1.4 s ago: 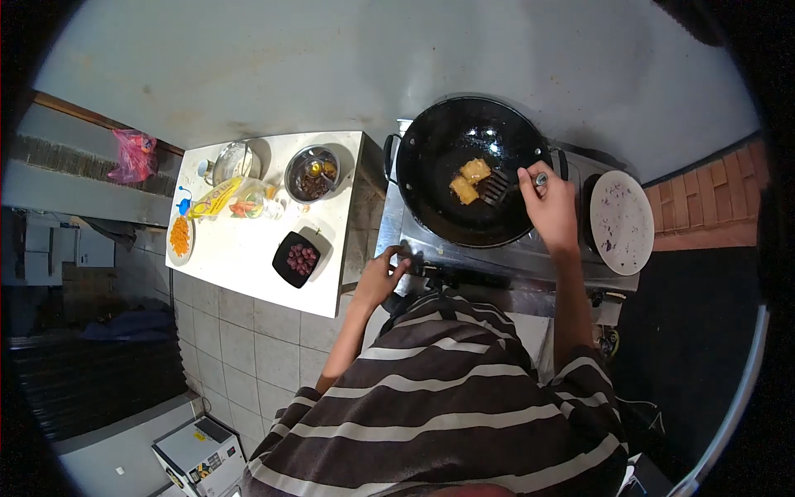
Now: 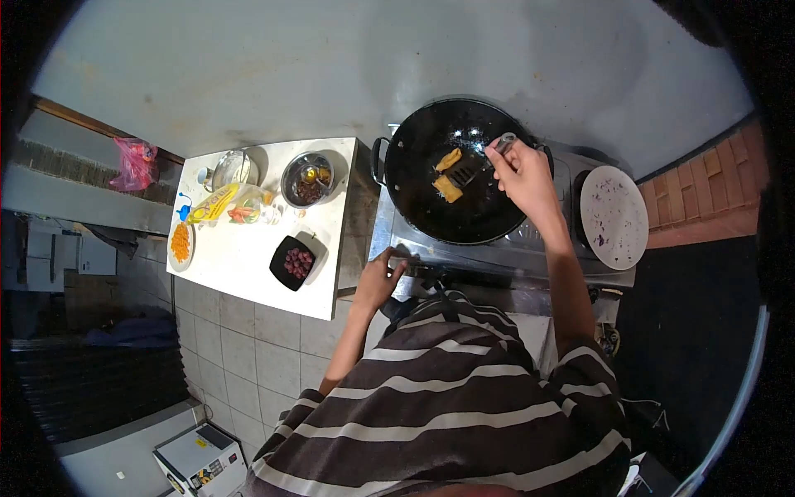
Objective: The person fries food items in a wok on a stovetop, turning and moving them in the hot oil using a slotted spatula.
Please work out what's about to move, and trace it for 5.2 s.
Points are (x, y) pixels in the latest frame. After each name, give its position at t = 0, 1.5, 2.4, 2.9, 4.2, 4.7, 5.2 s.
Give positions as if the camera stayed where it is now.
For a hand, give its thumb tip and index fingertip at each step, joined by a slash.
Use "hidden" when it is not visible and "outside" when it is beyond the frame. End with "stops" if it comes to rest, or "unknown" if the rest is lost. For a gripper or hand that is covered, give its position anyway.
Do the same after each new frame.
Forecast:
slotted metal spatula: (482, 159) (489, 162) (485, 163) (492, 163) (481, 156) (497, 151) (498, 192)
golden fried food piece: (448, 160) (440, 163) (432, 175) (441, 174) stops
right hand: (489, 151)/(495, 160) (500, 155)/(503, 158) (505, 155)/(504, 155) (503, 156)/(506, 158) (507, 140)/(505, 146) (513, 156)/(515, 155) (516, 198)/(518, 202)

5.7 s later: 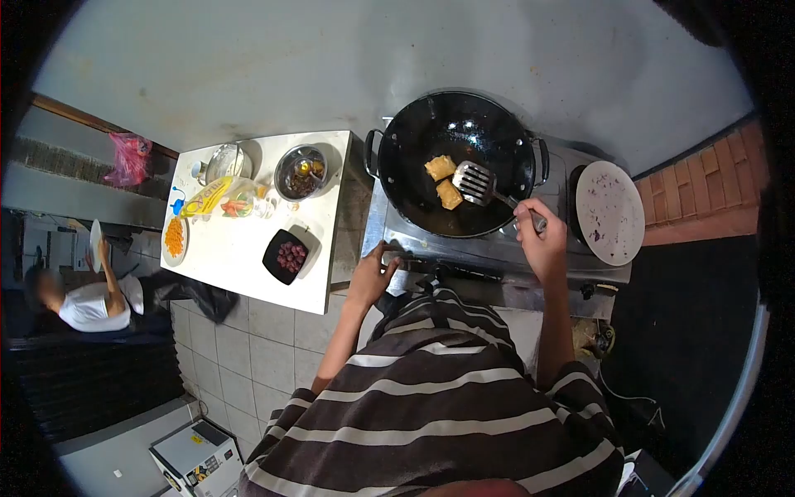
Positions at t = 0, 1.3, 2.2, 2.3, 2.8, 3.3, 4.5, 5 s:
slotted metal spatula: (501, 196) (484, 190) (482, 194) (482, 196) (482, 201) (477, 201) (490, 169) (478, 170)
golden fried food piece: (440, 166) (440, 156) (432, 163) (432, 163) (432, 163) (432, 163) (436, 157) (431, 151)
golden fried food piece: (448, 194) (448, 194) (448, 194) (448, 194) (432, 190) (423, 187) (435, 175) (431, 170)
right hand: (521, 208)/(519, 215) (496, 197)/(500, 200) (505, 201)/(500, 207) (506, 205)/(501, 211) (504, 213)/(502, 217) (499, 217)/(497, 221) (510, 153)/(508, 164) (499, 161)/(495, 169)

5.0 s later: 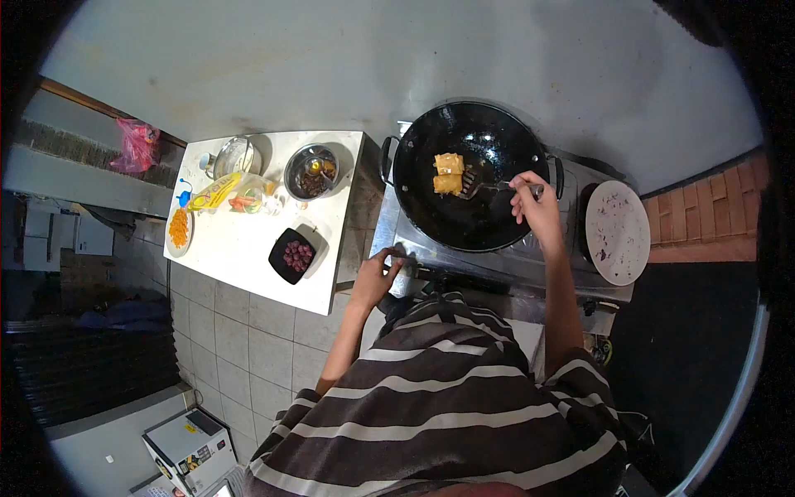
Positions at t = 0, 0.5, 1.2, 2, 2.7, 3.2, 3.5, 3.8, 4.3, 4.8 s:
slotted metal spatula: (494, 186) (481, 179) (481, 171) (477, 200) (481, 222) (477, 223) (476, 223) (476, 223) (479, 225) (486, 230)
golden fried food piece: (448, 164) (440, 150) (434, 147) (439, 167) (436, 193) (437, 193) (438, 192) (438, 192) (438, 195) (441, 203)
golden fried food piece: (447, 184) (437, 171) (431, 167) (443, 189) (453, 206) (454, 205) (455, 205) (456, 205) (456, 207) (463, 213)
right hand: (516, 179)/(511, 186) (503, 177)/(496, 183) (502, 168)/(496, 175) (498, 216)/(495, 218) (502, 256)/(499, 257) (495, 260)/(491, 264) (494, 260)/(491, 265) (494, 262)/(491, 266) (497, 263)/(494, 268) (508, 268)/(505, 271)

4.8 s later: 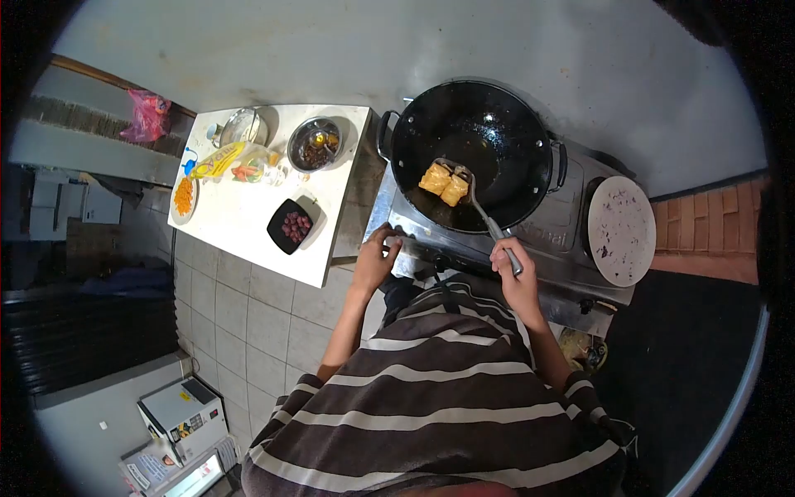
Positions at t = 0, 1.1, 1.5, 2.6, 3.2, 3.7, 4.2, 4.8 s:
slotted metal spatula: (479, 210) (500, 222) (499, 223) (495, 219) (490, 221) (490, 222) (480, 226) (460, 214)
golden fried food piece: (435, 179) (452, 193) (453, 194) (444, 193) (441, 192) (441, 194) (434, 195) (419, 182)
golden fried food piece: (455, 190) (472, 200) (473, 201) (464, 200) (461, 202) (462, 204) (452, 209) (436, 197)
black stove knob: (410, 247) (437, 260) stops
left hand: (400, 242)/(395, 233) (444, 268)/(433, 268) (444, 269)/(435, 265) (433, 267)/(407, 249) (437, 277)/(411, 247) (430, 286)/(417, 264) (393, 258)/(389, 237) (387, 269)/(383, 232)
right hand: (500, 252)/(497, 255) (520, 260)/(518, 260) (520, 262)/(518, 262) (522, 246)/(516, 254) (516, 247)/(512, 260) (509, 250)/(508, 260) (495, 247)/(493, 256) (480, 235)/(477, 252)

